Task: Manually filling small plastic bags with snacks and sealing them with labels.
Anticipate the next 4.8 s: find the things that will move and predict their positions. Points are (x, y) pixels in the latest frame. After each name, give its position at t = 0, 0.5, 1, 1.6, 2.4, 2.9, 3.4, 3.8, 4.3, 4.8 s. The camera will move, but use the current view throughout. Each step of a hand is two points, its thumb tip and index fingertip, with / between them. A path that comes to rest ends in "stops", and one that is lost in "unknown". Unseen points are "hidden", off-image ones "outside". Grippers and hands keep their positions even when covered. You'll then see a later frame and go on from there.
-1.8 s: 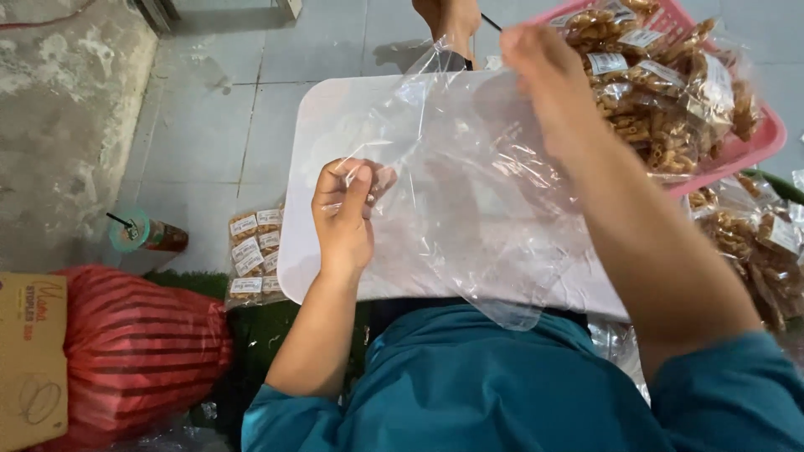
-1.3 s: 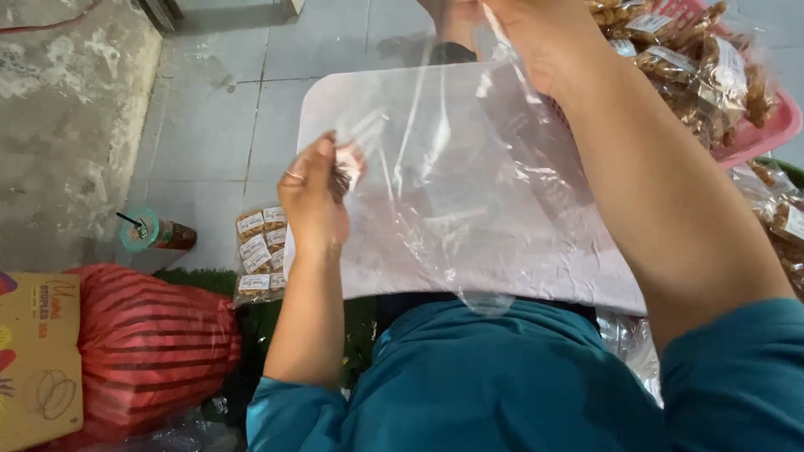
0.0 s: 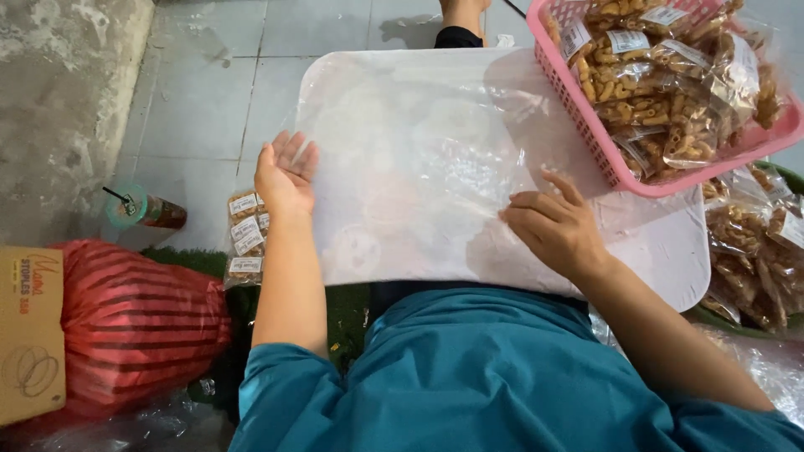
pink basket of snack packets: (660, 82) (660, 82) (660, 82) (660, 82) (667, 82) (675, 87) (644, 102) stops
small labeled snack packet: hidden hidden hidden hidden hidden (736, 52) (718, 36) (567, 99) (484, 160) (484, 166)
left hand: (263, 143)/(281, 134) (261, 134)/(246, 125) (375, 115)/(343, 82) (487, 205)/(482, 155) (594, 170)/(585, 129) (590, 183)/(586, 132) (537, 190)/(546, 152) (483, 182)/(485, 137) (471, 169)/(464, 148) (490, 203)/(463, 139)
right hand: (507, 212)/(509, 217) (484, 241)/(479, 242) (557, 197)/(554, 189) (685, 76)/(702, 43) (767, 90)/(771, 87) (780, 23)/outside (755, 13)/outside (572, 128)/(583, 106) (488, 176)/(496, 160) (479, 187)/(493, 163)

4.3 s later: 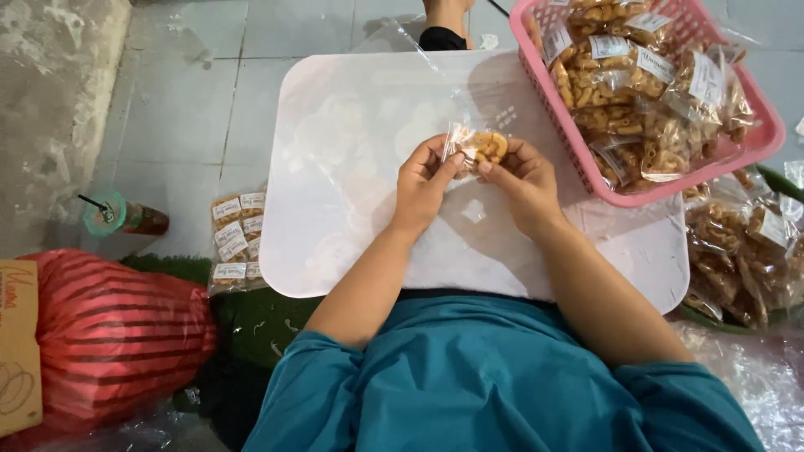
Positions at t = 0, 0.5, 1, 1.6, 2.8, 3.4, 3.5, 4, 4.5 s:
small labeled snack packet: (477, 148) (478, 155) (470, 163) (478, 167) (477, 168) (479, 168) (478, 167) (473, 171) (468, 173)
left hand: (464, 158)/(457, 136) (484, 193)/(457, 127) (473, 170)/(463, 157) (472, 168)/(461, 162) (476, 173)/(463, 164) (475, 170)/(467, 156) (473, 170)/(464, 156) (479, 172)/(472, 156) (470, 165)/(466, 153)
right hand: (482, 165)/(490, 148) (473, 176)/(487, 152) (468, 190)/(481, 169) (461, 199)/(472, 169) (465, 180)/(480, 183) (464, 188)/(478, 174) (465, 186)/(477, 168) (470, 187)/(479, 165) (461, 190)/(469, 162)

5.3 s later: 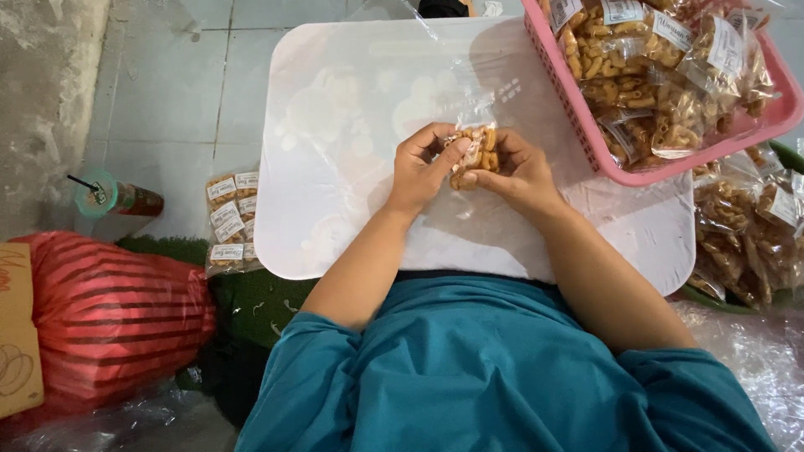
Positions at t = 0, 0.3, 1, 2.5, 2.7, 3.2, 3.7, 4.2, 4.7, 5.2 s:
small labeled snack packet: (474, 153) (472, 157) (475, 151) (469, 153) (470, 152) (469, 146) (484, 146) (496, 149) (504, 168) (492, 181)
left hand: (467, 145)/(464, 135) (472, 147)/(466, 137) (464, 138)/(465, 133) (460, 129)/(464, 128) (464, 131)/(468, 127) (458, 126)/(459, 124) (461, 118)/(464, 131) (475, 115)/(474, 136) (490, 133)/(492, 143) (478, 146)/(478, 135)
right hand: (463, 180)/(480, 148) (472, 154)/(473, 148) (465, 174)/(476, 141) (475, 161)/(478, 133) (467, 183)/(474, 138) (466, 186)/(476, 134) (475, 181)/(481, 139) (478, 177)/(489, 139) (519, 132)/(519, 121) (513, 141)/(520, 133)

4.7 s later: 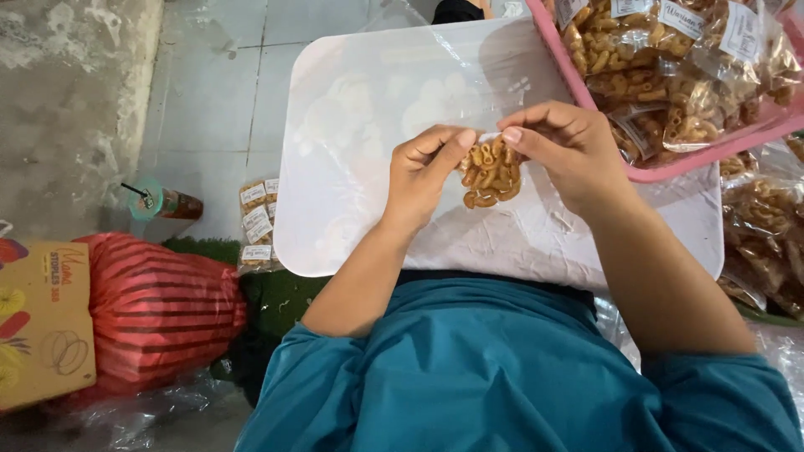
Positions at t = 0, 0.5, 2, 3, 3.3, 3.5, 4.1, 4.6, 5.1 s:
small labeled snack packet: (490, 168) (477, 182) (441, 197) (467, 150) (467, 150) (478, 149) (526, 173) (493, 189) (478, 164)
left hand: (472, 135)/(475, 144) (466, 148)/(466, 138) (447, 162)/(454, 149) (456, 156)/(459, 155) (457, 153)/(459, 150) (465, 161)/(470, 149) (465, 192)/(472, 157) (458, 171)/(470, 149) (462, 175)/(474, 151)
right hand: (503, 133)/(505, 122) (499, 142)/(506, 135) (451, 238)/(452, 179) (486, 177)/(515, 100) (490, 173)/(518, 100) (505, 167)/(527, 98) (558, 187)/(588, 136) (508, 191)/(535, 170) (493, 164)/(511, 153)

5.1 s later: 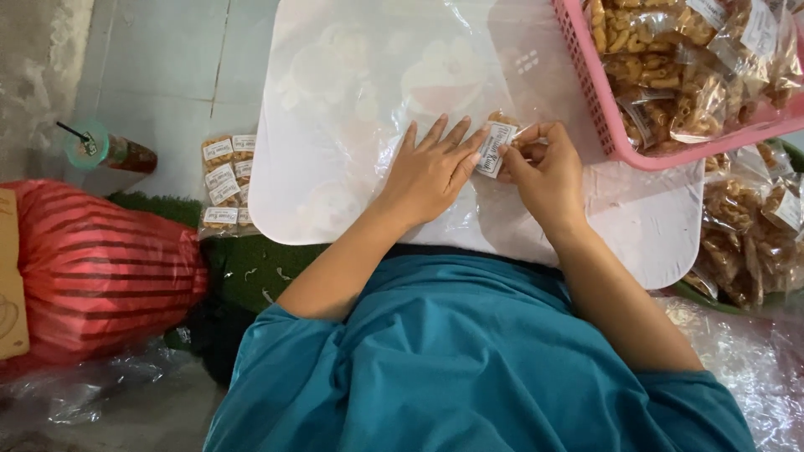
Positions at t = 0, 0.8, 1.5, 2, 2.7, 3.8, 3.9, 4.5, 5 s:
large clear plastic bag: (408, 93) (405, 97) (403, 95) (410, 99) (394, 112) (409, 119) (410, 120) (412, 109) (412, 109)
small labeled snack packet: (498, 146) (496, 147) (450, 86) (446, 74) (396, 22) (395, 6) stops
left hand: (476, 156)/(488, 131) (474, 150)/(487, 124) (484, 152)/(498, 121) (481, 242)/(474, 211) (493, 262)/(479, 225) (436, 79)/(425, 45) (429, 87)/(405, 34) (431, 109)/(406, 65) (428, 107)/(402, 62)
right hand: (505, 146)/(525, 137) (498, 185)/(487, 173) (463, 153)/(451, 120) (446, 144)/(446, 97) (393, 94)/(396, 47) (417, 122)/(417, 77) (431, 147)/(430, 96) (722, 113)/(723, 109) outside

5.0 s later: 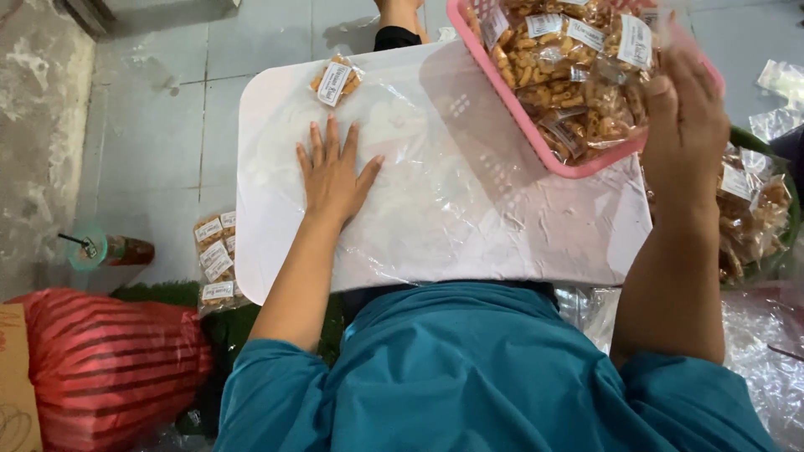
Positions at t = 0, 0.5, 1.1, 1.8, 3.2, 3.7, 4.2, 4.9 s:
small labeled snack packet: (666, 44) (467, 125) (429, 149) (421, 162) (432, 173) (434, 175) (438, 175) (426, 175)
left hand: (380, 159)/(351, 125) (463, 198)/(434, 114) (446, 178)/(432, 158) (412, 163)/(417, 148) (431, 170)/(428, 158) (428, 165)/(425, 156) (448, 184)/(430, 157) (423, 168)/(413, 152)
right hand: (665, 82)/(665, 49) (486, 124)/(488, 104) (443, 166)/(466, 107) (427, 177)/(443, 136) (440, 173)/(445, 143) (436, 178)/(445, 142) (444, 165)/(448, 142) (430, 191)/(437, 162)

